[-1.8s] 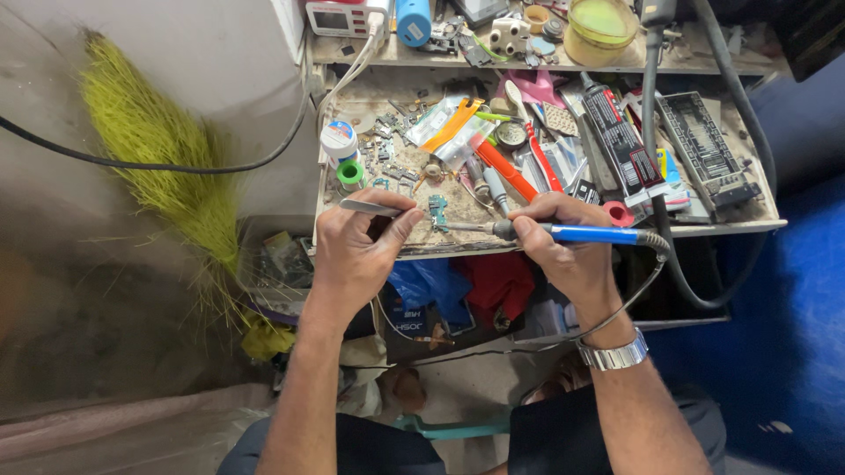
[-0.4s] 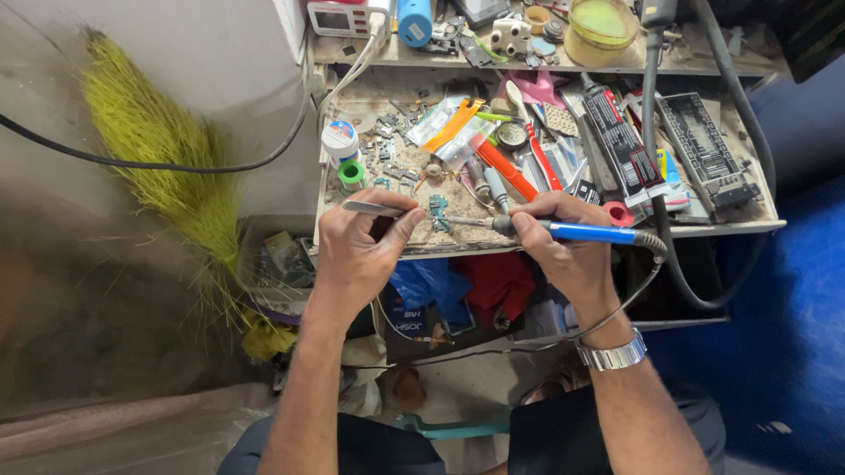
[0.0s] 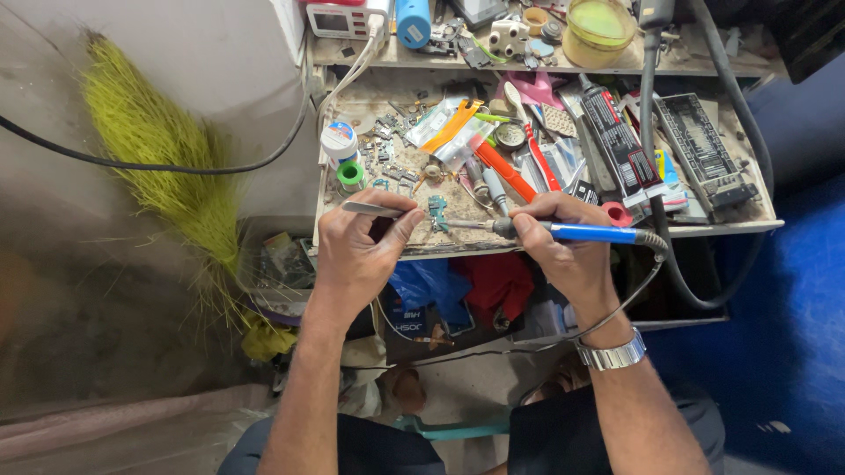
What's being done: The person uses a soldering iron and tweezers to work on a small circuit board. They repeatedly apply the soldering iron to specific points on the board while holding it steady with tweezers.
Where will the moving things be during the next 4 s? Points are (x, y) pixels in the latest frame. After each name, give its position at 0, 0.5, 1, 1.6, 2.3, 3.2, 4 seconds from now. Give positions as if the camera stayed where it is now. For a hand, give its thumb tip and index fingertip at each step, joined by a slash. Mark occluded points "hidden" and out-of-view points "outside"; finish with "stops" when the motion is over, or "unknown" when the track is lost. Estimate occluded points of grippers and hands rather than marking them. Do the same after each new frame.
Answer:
blue-handled soldering iron: (557, 231) (557, 231) (559, 230) (558, 229) (555, 228) (562, 232) (553, 208)
right hand: (520, 219)/(515, 215) (520, 219)/(516, 215) (522, 217)/(517, 213) (522, 216)/(517, 213) (519, 217)/(515, 213) (528, 218)/(525, 219) (523, 191)/(523, 194)

